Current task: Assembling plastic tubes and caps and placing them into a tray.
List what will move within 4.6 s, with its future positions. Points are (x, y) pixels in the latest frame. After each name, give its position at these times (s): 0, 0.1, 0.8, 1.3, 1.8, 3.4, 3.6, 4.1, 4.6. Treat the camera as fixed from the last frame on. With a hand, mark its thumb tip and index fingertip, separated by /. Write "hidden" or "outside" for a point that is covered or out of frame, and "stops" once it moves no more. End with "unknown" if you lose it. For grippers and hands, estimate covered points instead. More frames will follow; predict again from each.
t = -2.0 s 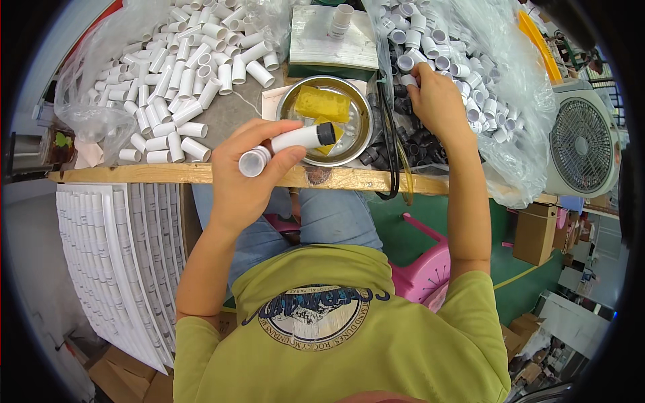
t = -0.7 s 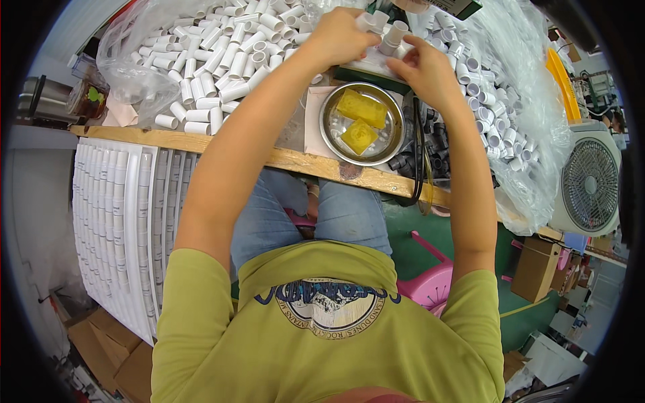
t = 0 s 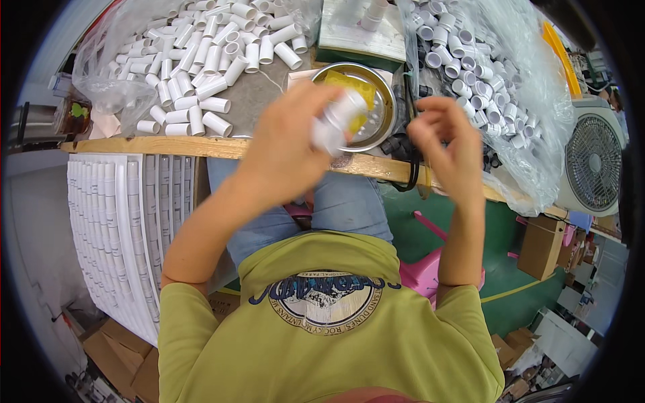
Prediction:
white capped tube: (328, 136) (279, 67) (259, 67) (273, 130) (312, 155) (328, 160) (321, 199) (101, 313) (110, 308)
white capped tube: (348, 107) (292, 48) (262, 51) (276, 114) (326, 134) (342, 136) (328, 188) (96, 304) (108, 303)
white plastic tube: (375, 12) (375, 12) (375, 12) (375, 12) (375, 12) (370, 131) (351, 152) (96, 298) hidden
white plastic tube: (288, 55) (287, 57) (282, 66) (305, 111) (349, 117) (371, 15) stops
black plastic insert: hidden hidden (438, 104) (349, 114) (367, 111) hidden hidden hidden hidden
left hand: (334, 130)/(330, 97) (301, 79)/(292, 55) (282, 80)/(275, 57) (301, 132)/(293, 111) (322, 143)/(333, 118) (345, 154)/(347, 125) (329, 176)/(331, 160) (105, 301)/(95, 301) (114, 307)/(104, 303)
right hand: (409, 129)/(419, 116) (436, 117)/(447, 108) (432, 111)/(437, 100) (357, 125)/(357, 117) (380, 113)/(377, 100) (362, 140)/(356, 124) (369, 140)/(366, 122) (442, 94)/(441, 77) (448, 84)/(452, 83)

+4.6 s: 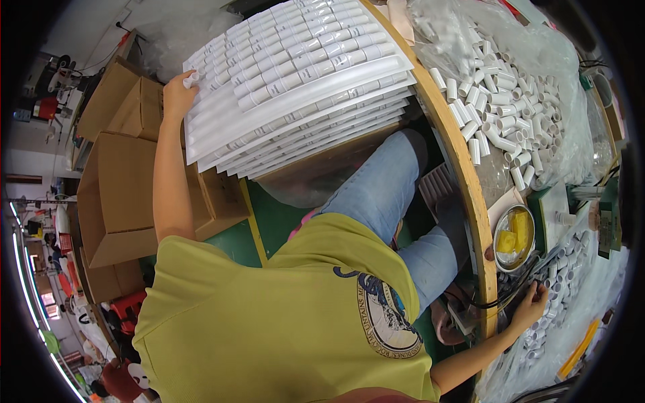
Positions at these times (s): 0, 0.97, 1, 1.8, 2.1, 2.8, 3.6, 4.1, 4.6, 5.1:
white plastic tube: (564, 218) (564, 218) (564, 218) (564, 218) (564, 218) (564, 218) (567, 203) (518, 247) (523, 170) (512, 191)
white plastic tube: (475, 152) (475, 152) (475, 154) (517, 235) (517, 234) (524, 237) (567, 216) stops
white plastic tube: (518, 178) (518, 178) (518, 178) (518, 178) (518, 178) (518, 178) (518, 178) (518, 178) (515, 181) (525, 205)
black plastic insert: hidden (531, 258) (528, 256) (522, 244) (525, 245) (530, 248) hidden hidden hidden hidden
white plastic cap: hidden hidden hidden hidden hidden (549, 275) (562, 216) hidden hidden hidden
left hand: (195, 86)/(192, 72) (454, 139)/(461, 135) (460, 142)/(466, 139) (504, 235)/(521, 229) (505, 242)/(520, 232) (517, 245)/(528, 235) (559, 210)/(564, 201) (506, 246)/(521, 241) (516, 174)/(525, 165) (520, 210)/(525, 199)
right hand: (536, 284)/(537, 286) (530, 268)/(534, 264) (529, 266)/(533, 263) (519, 254)/(522, 249) (531, 274)/(536, 273) (544, 274)/(554, 266) (555, 222)/(561, 222) (525, 253)/(525, 250) (528, 275)/(529, 277) (504, 251)/(509, 245)

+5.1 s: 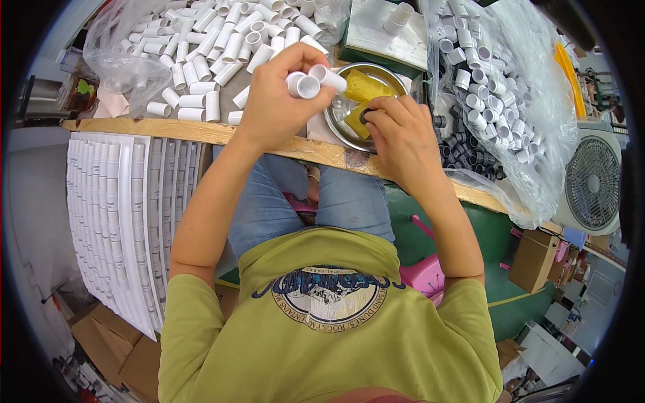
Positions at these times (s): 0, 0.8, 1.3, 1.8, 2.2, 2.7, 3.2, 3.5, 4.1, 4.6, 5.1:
white plastic tube: (302, 86) (313, 95) (330, 98) (371, 91) (380, 65) (344, 45) (360, 140) (351, 223) (350, 179) (361, 187) (286, 64)
white plastic tube: (399, 18) (399, 18) (399, 18) (399, 18) (399, 18) (387, 51) (400, 149) (371, 264) (393, 175) (394, 162) (312, 54)
white plastic tube: (329, 79) (352, 93) (368, 100) (412, 98) (409, 78) (398, 18) stops
black plastic insert: (367, 116) (380, 89) (395, 97) (437, 95) hidden hidden hidden hidden hidden hidden hidden
white plastic cap: hidden hidden (484, 95) (460, 91) (421, 81) hidden hidden hidden hidden hidden hidden
white plastic cap: hidden hidden hidden (482, 113) (464, 96) (438, 76) (422, 153) (420, 163) (415, 184) (419, 172) hidden
left hand: (331, 88)/(323, 73) (352, 108)/(342, 94) (368, 114)/(358, 98) (410, 112)/(399, 100) (404, 84)/(387, 69) (375, 73)/(371, 65) (383, 164)/(373, 142) (359, 269)/(364, 255) (370, 196)/(367, 170) (366, 175)/(368, 158) (323, 78)/(324, 62)
right hand: (376, 129)/(373, 120) (461, 76)/(479, 64) (476, 90)/(481, 84) (466, 104)/(460, 83) (419, 91)/(420, 69) (413, 70)/(408, 53) (394, 147)/(397, 137) (373, 279)/(376, 259) (380, 187)/(385, 162) (378, 177)/(389, 160) (446, 127)/(444, 113)

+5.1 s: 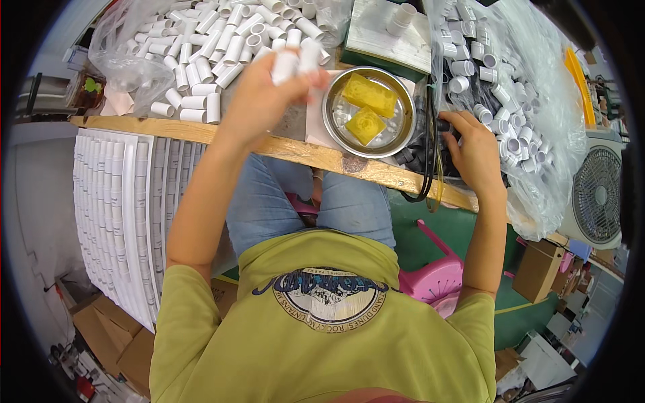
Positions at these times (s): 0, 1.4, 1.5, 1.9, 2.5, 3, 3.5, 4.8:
white plastic tube: (284, 66) (312, 99) (334, 109) (370, 38) (308, 82) (316, 188) (125, 268) hidden
white plastic tube: (308, 56) (292, 69) (315, 77) (356, 12) (334, 79) (290, 187) (117, 267) hidden
white plastic tube: (401, 19) (401, 19) (401, 19) (401, 19) (371, 77) (361, 141) (122, 253) hidden
white plastic tube: hidden (351, 96) (365, 102) (427, 70) (397, 19) stops
black plastic insert: (443, 125) (370, 125) (380, 129) hidden hidden hidden hidden hidden
white plastic cap: hidden (381, 140) (386, 136) (420, 90) hidden hidden hidden hidden
left hand: (321, 80)/(323, 64) (355, 109)/(330, 73) (370, 120)/(347, 83) (398, 60)/(384, 28) (342, 81)/(361, 71) (325, 171)/(310, 145) (136, 256)/(118, 249) (203, 145)/(201, 127)
right hand: (450, 132)/(448, 117) (343, 139)/(373, 90) (341, 137)/(376, 78) (419, 92)/(424, 55) (423, 82)/(414, 55) (353, 146)/(363, 122) outside (288, 335)/(256, 340)

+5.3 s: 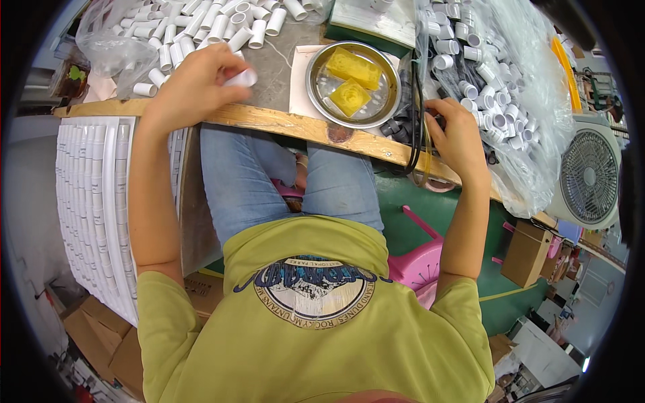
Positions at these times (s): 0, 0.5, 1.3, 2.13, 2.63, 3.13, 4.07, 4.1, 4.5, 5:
white plastic tube: outside outside outside outside outside (368, 78) (238, 64) (238, 64) (245, 69) (303, 113)
white plastic tube: (240, 80) (298, 69) (342, 86) (388, 96) (412, 21) outside stops
white plastic tube: (228, 68) (228, 68) (228, 68) (228, 68) (228, 68) (228, 68) (256, 66) (257, 66) (274, 65) (316, 88)
black plastic insert: hidden (350, 96) (368, 82) hidden hidden hidden hidden hidden hidden hidden
white plastic cap: hidden hidden (469, 107) (426, 94) hidden hidden hidden hidden hidden hidden
white plastic cap: hidden hidden hidden (440, 113) (426, 48) (416, 78) (476, 104) (476, 104) (373, 109) (386, 100)
left hand: (235, 93)/(244, 77) (294, 88)/(296, 62) (338, 103)/(343, 78) (382, 110)/(387, 90) (385, 29)/(378, 4) (360, 84)/(368, 81) (237, 68)/(234, 55) (238, 69)/(235, 56) (282, 74)/(289, 60) (318, 106)/(328, 74)
right hand: (433, 114)/(436, 110) (361, 109)/(360, 100) (467, 114)/(475, 99) (445, 84)/(404, 75) (398, 41)/(405, 20) (385, 68)/(377, 49) (460, 84)/(468, 77) (455, 86)/(463, 78) (358, 107)/(353, 87) (352, 91)/(353, 76)

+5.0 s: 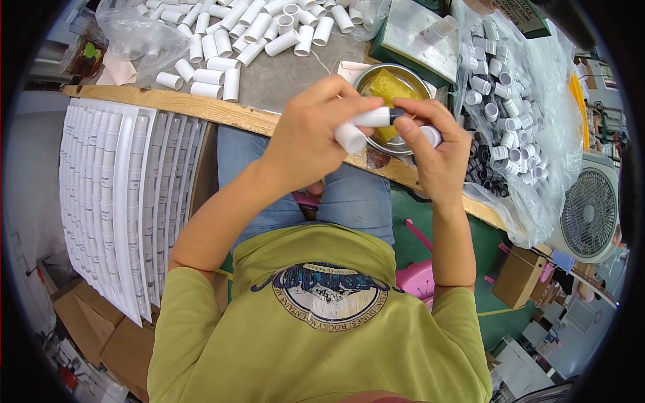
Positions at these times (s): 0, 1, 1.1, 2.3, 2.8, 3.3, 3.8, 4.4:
white plastic tube: (350, 137) (433, 23) (433, 22) (414, 175) (363, 108) (320, 61) (377, 168) (348, 113)
white plastic tube: (437, 31) (437, 31) (444, 27) (422, 155) (377, 94) (325, 40) (400, 146) (360, 91)
white plastic tube: (371, 117) (476, 35) (467, 31) (442, 32) stops
white plastic tube: hidden hidden hidden (356, 20) (351, 38) (347, 57) (398, 124) (395, 116)
black plastic insert: hidden hidden hidden hidden hidden (395, 122) (416, 120) (404, 91)
white plastic cap: (429, 136) (469, 50) (460, 41) hidden hidden hidden hidden hidden
left hand: (363, 131)/(379, 101) (430, 35)/(433, 4) (433, 29)/(435, 0) (396, 172)/(401, 157) (327, 36)/(325, 22) (343, 74)/(331, 48) (372, 143)/(395, 126) (378, 112)/(384, 97)
right hand: (400, 122)/(401, 106) (460, 59)/(464, 43) (455, 51)/(464, 40) (417, 162)/(422, 151) (464, 149)/(468, 150) (405, 132)/(408, 123) (414, 135)/(414, 122) (470, 97)/(484, 88)

